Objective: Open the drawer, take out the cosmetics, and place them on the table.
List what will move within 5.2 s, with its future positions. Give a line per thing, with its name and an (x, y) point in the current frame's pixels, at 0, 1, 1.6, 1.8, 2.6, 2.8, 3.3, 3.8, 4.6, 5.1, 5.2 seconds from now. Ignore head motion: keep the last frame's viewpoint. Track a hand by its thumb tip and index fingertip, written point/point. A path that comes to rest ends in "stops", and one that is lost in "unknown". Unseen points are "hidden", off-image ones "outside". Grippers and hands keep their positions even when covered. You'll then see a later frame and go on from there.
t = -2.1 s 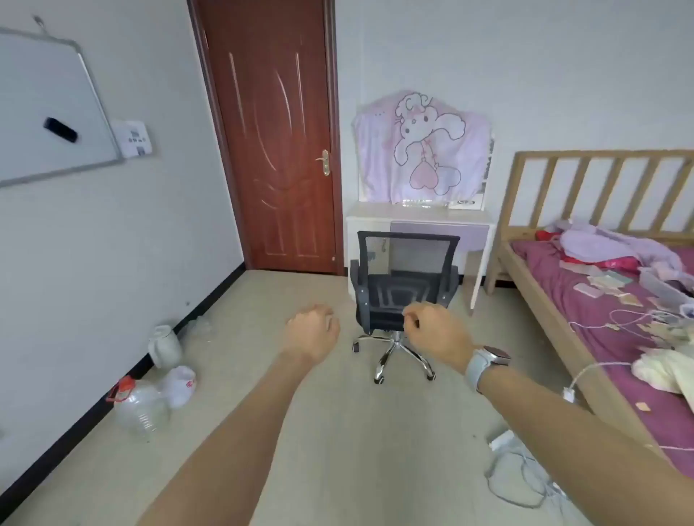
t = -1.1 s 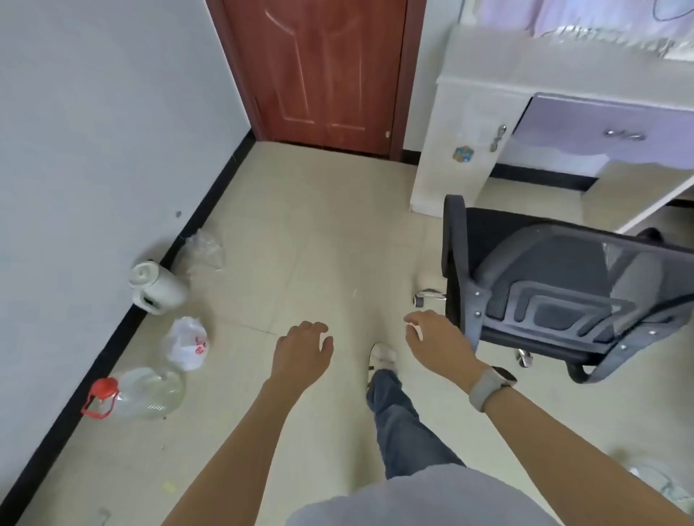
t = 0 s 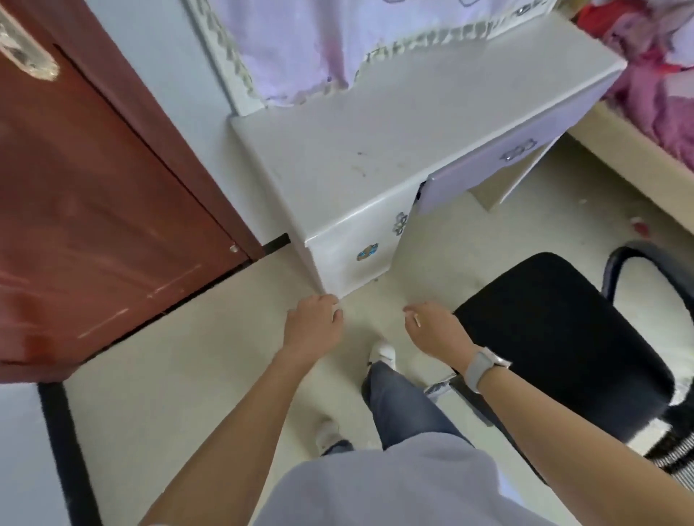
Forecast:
lilac-fronted desk drawer: (515, 146) (515, 146) (532, 149) (532, 156) (536, 150) (536, 154) (536, 163) (542, 161) stops
dark rectangular compact with label: hidden hidden hidden hidden (554, 101) (554, 101) (554, 101) (527, 138) (541, 71) (423, 80) (421, 74)
peach cosmetic tube: hidden hidden hidden hidden hidden (530, 162) (530, 162) (519, 174) (551, 123) (440, 93) (433, 84)
left hand: (337, 303)/(336, 296) (486, 148)/(492, 140) (510, 150)/(515, 143) (515, 168)/(523, 153) (528, 169)/(528, 163) (537, 181)/(535, 176) (536, 192)/(530, 185) (495, 188)/(501, 165) (532, 119)/(511, 105) (418, 83)/(395, 80) (414, 84)/(399, 76)
right hand: (411, 313)/(405, 307) (521, 161)/(523, 166) (522, 166)/(524, 167) (531, 174)/(532, 175) (554, 159)/(549, 163) (571, 156)/(560, 173) (564, 176)/(556, 176) (526, 180)/(523, 178) (568, 112)/(560, 114) (444, 74)/(443, 67) (444, 74)/(438, 65)

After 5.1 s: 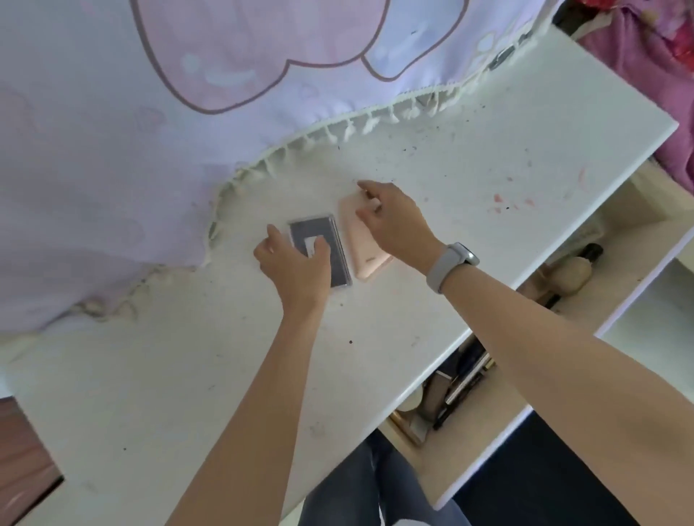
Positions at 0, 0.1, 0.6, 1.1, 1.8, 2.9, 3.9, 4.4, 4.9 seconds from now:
dark rectangular compact with label: (321, 249) (314, 241) (308, 224) stops
peach cosmetic tube: (361, 239) (346, 227) (336, 201) (347, 209) stops
brown UNNY foundation bottle: hidden hidden hidden hidden hidden (297, 331) (253, 270) stops
navy lipstick tube: hidden hidden hidden (489, 371) (489, 371) (342, 293) (268, 259) stops
slim silver-white cosmetic pen: hidden hidden hidden (485, 368) (473, 381) (342, 279) (279, 243) (285, 246) (285, 246)
left hand: (316, 237)/(277, 225) (310, 241)/(281, 221) (331, 257)/(310, 225) (468, 406)/(479, 385) (452, 392)/(437, 368) (281, 314)/(261, 302) (266, 290)/(234, 268) (448, 398)/(449, 377) (450, 393)/(439, 353)
right hand: (361, 205)/(360, 181) (361, 206)/(350, 181) (368, 237)/(351, 204) (517, 361)/(501, 352) (482, 365)/(464, 349) (350, 296)/(348, 301) (299, 272)/(284, 256) (481, 365)/(461, 359) (471, 383)/(456, 365)

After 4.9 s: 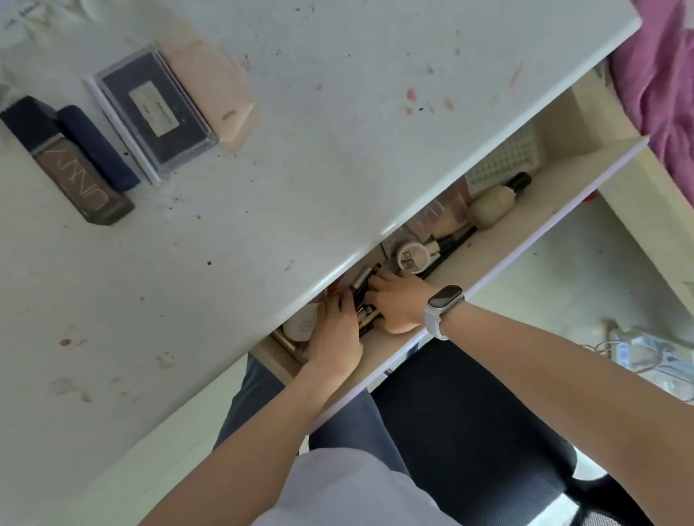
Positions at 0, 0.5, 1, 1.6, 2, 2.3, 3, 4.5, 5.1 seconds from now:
bunch of lip gloss, white tube and black liners: (361, 284) (361, 312) (366, 308) (359, 315) (352, 313) (325, 304) (17, 235) (15, 193) (18, 193)
yellow-handled makeup brush: (369, 318) (370, 315) (375, 314) (372, 327) (378, 309) (404, 218) (19, 50) (78, 191) (83, 191)
black cosmetic pencil with reddish tip: hidden hidden hidden (374, 340) (385, 322) (401, 257) (30, 104) (41, 208) (41, 208)
pink lip gloss tube: hidden hidden hidden hidden hidden hidden (101, 218) (49, 208) (49, 208)
left hand: (351, 324)/(346, 283) (357, 326)/(354, 312) (367, 327)/(369, 316) (361, 344)/(355, 345) (345, 345)/(340, 341) (314, 340)/(318, 332) (48, 252)/(39, 254) (90, 252)/(56, 212) (105, 252)/(73, 211)
right hand: (374, 314)/(365, 296) (373, 315)/(363, 297) (392, 307)/(386, 296) (386, 319)/(391, 316) (422, 286)/(420, 290) (452, 243)/(451, 263) (62, 161)/(39, 195) (116, 250)/(137, 263) (121, 247)/(125, 224)

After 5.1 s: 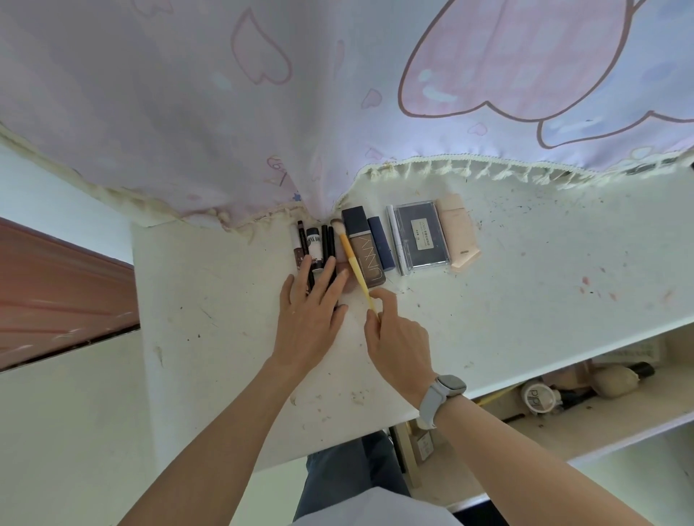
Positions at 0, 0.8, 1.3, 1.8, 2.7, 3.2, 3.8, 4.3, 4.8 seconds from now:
bunch of lip gloss, white tube and black liners: (313, 249) (305, 251) (303, 261) stops
white oval bottle: hidden hidden hidden (444, 410) (475, 440) (268, 326) (254, 273) (240, 283) (240, 283)
bunch of yellow and black makeup brushes: (497, 396) (497, 396) (497, 396) (469, 433) (509, 443) (331, 313) (271, 261) (263, 282) (263, 282)
left hand: (341, 304)/(338, 271) (336, 306)/(331, 271) (447, 421)/(458, 405) (430, 450)/(445, 415) (473, 450)/(487, 414) (272, 336)/(253, 306) (242, 279)/(224, 268) (404, 444)/(419, 429) (397, 465)/(400, 463)
right hand: (371, 309)/(372, 293) (377, 333)/(367, 308) (510, 426)/(496, 406) (491, 415)/(482, 405) (531, 447)/(518, 441) (350, 343)/(337, 312) (275, 303)/(268, 281) (492, 440)/(483, 419) (449, 407)/(442, 382)

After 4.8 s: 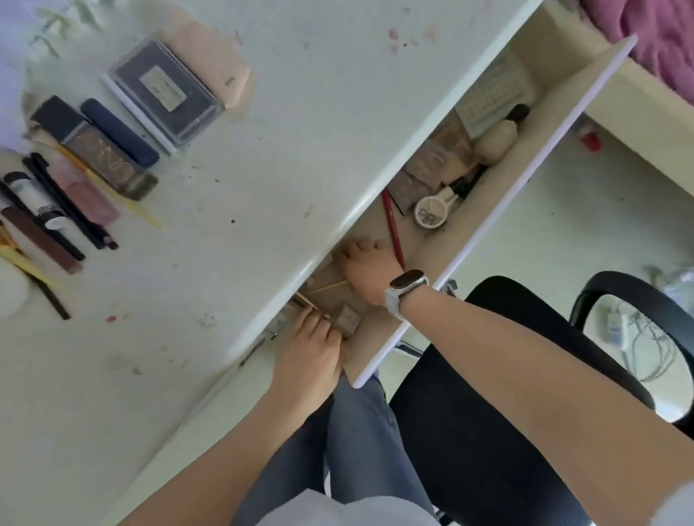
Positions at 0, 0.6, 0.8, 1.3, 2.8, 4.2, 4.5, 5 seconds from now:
gold mascara tube: (304, 303) (302, 303) (301, 299) (300, 310) (255, 36) (238, 17) (244, 24) (244, 24)
small clear square case: hidden hidden hidden hidden (283, 27) (277, 12) (278, 17) (278, 17)
small round white-rimmed jar: (430, 212) (430, 212) (430, 212) (430, 212) (430, 212) (430, 212) (430, 212) (419, 224)
red cosmetic pencil: (393, 228) (393, 228) (393, 228) (393, 228) (393, 228) (393, 228) (393, 228) (388, 205)
bunch of concealer, small tube and black pencil: (457, 191) (457, 191) (457, 191) (457, 191) (457, 191) (457, 191) (457, 191) (440, 206)
left hand: (323, 355)/(324, 351) (348, 330)/(354, 311) (341, 330)/(339, 315) (344, 333)/(342, 311) (264, 35)/(238, 5) (277, 86)/(279, 59) (382, 152)/(396, 130) (415, 224)/(386, 192)
right hand: (354, 270)/(339, 251) (403, 259)/(392, 256) (403, 262)/(392, 258) (406, 258)/(393, 253) (300, 22)/(271, 8) (330, 16)/(290, 6) (452, 94)/(432, 86) (451, 196)/(432, 184)

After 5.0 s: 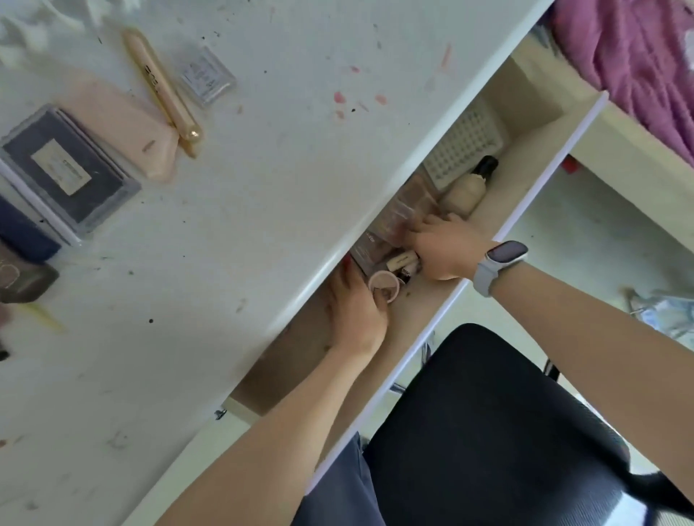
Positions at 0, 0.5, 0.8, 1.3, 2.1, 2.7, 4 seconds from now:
small round white-rimmed jar: (383, 286) (386, 292) (382, 308) (373, 327) (203, 223) (233, 161) (240, 170)
red cosmetic pencil: (348, 266) (377, 286) (356, 327) (338, 343) (159, 283) (190, 160) (192, 175)
bunch of concealer, small tube and black pencil: (406, 265) (401, 271) (402, 281) (401, 303) (337, 146) (222, 30) (226, 44)
left hand: (378, 287)/(346, 250) (380, 290)/(370, 282) (377, 305)/(372, 296) (367, 313)/(362, 296) (177, 204)/(184, 228) (204, 139)/(203, 159) (186, 165)/(188, 137)
right hand: (417, 254)/(398, 238) (410, 268)/(397, 252) (407, 279)/(398, 270) (400, 314)/(407, 301) (333, 160)/(337, 162) (236, 55)/(258, 78) (297, 105)/(286, 71)

